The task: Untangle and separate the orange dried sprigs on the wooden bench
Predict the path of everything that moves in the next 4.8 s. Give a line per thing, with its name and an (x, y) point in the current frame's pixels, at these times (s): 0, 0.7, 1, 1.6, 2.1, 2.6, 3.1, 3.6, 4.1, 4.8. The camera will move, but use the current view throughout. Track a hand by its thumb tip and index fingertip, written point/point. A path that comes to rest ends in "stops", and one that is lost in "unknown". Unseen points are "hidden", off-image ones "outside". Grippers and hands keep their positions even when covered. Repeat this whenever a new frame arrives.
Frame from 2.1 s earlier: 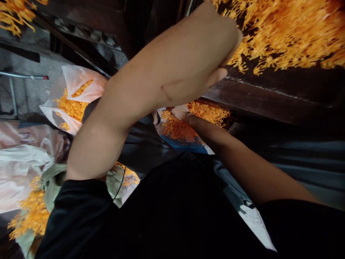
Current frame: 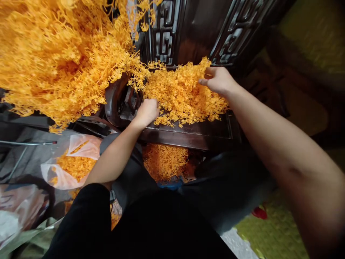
small orange sprig piece: hidden hidden hidden (139, 67) (150, 68) (161, 70) (174, 71) hidden hidden hidden
left hand: (158, 112)/(159, 111) (165, 100)/(165, 99) (148, 84)/(149, 87) (156, 86)/(157, 90) (162, 72)/(162, 83) (136, 75)/(140, 89) (118, 98)/(126, 109) (120, 97)/(127, 108) (111, 100)/(120, 111) outside
right hand: (201, 73)/(204, 72) (168, 67)/(162, 62) (145, 71)/(143, 64) (141, 66)/(138, 61) unknown

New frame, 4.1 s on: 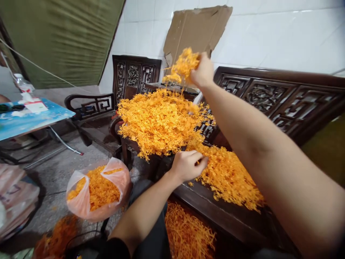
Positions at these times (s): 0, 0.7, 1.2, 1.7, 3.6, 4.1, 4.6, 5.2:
tangled bunch of orange sprigs: (183, 66) (218, 53) outside outside outside (262, 183) (244, 177) (253, 185)
left hand: (208, 158)/(202, 164) (196, 100)/(184, 79) (178, 111)/(171, 108) unknown
right hand: (194, 72)/(196, 62) (225, 53)/(229, 43) outside outside/(342, 128) (339, 191)/(329, 184) (265, 179)/(258, 178) (254, 194)/(248, 185) (261, 180)/(255, 179)

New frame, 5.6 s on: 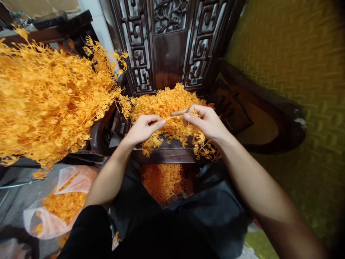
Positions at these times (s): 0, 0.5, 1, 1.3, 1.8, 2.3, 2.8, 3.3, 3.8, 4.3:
tangled bunch of orange sprigs: (171, 129) (168, 144) (171, 148) (179, 154) (182, 147) (204, 148) (201, 152) (181, 133) (180, 129) (174, 124)
left hand: (168, 124)/(164, 128) (167, 116)/(169, 113) (171, 123)/(173, 115) (173, 119)/(172, 123) (164, 103)/(163, 109) (183, 139)/(206, 121) (185, 144)/(183, 146) (176, 136)/(169, 144) (175, 129)/(170, 138) (164, 121)/(163, 131)
right hand: (180, 118)/(188, 123) (167, 118)/(156, 120) (170, 124)/(164, 130) (163, 137)/(173, 144) (170, 145)/(172, 148) unknown

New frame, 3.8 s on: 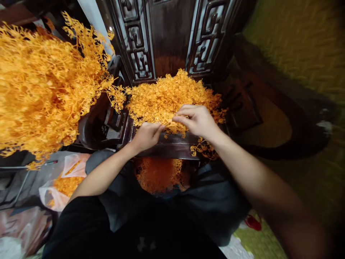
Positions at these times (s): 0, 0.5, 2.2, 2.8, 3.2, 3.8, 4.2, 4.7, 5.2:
tangled bunch of orange sprigs: (171, 125) (166, 119) (162, 122) (172, 121) (163, 123) (169, 119) (171, 122) (163, 120) (165, 121)
left hand: (166, 125)/(161, 134) (154, 116)/(154, 126) (152, 123)/(143, 134) (163, 123)/(159, 132) (155, 123)/(146, 135) (163, 116)/(160, 126) (162, 122)/(154, 132) (161, 110)/(160, 117) (161, 121)/(158, 124)
right hand: (170, 117)/(172, 118) (176, 92)/(170, 97) (196, 79)/(191, 91) (166, 91)/(170, 105) (198, 72)/(194, 91) (162, 91)/(170, 105) unknown

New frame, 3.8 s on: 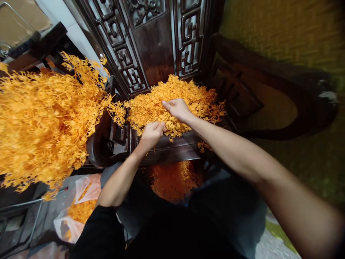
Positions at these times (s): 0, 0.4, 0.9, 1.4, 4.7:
left hand: (165, 122)/(165, 132) (167, 128)/(160, 139) (163, 117)/(163, 124) (165, 128)/(163, 131) unknown

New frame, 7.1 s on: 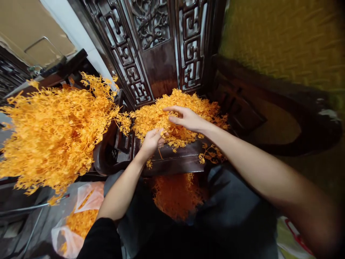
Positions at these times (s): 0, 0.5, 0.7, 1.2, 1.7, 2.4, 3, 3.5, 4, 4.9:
tangled bunch of orange sprigs: (171, 134) (171, 132) (170, 132) (167, 135) (167, 138) (162, 136) (159, 139) (162, 140) (158, 136) (167, 133)
left hand: (166, 127)/(164, 136) (163, 133)/(166, 139) (164, 133)/(168, 140) (163, 134)/(166, 141) (160, 135)/(159, 146) (154, 132)/(157, 145) (151, 131)/(150, 142) (158, 129)/(154, 137) (152, 126)/(150, 134) unknown
right hand: (166, 116)/(164, 112) (175, 121)/(172, 116) (168, 116)/(170, 117) (176, 101)/(173, 102) (167, 123)/(168, 124) (165, 135)/(166, 130) (185, 99)/(194, 105) (156, 139)/(155, 134) (165, 150)/(167, 139) (170, 122)/(175, 120)

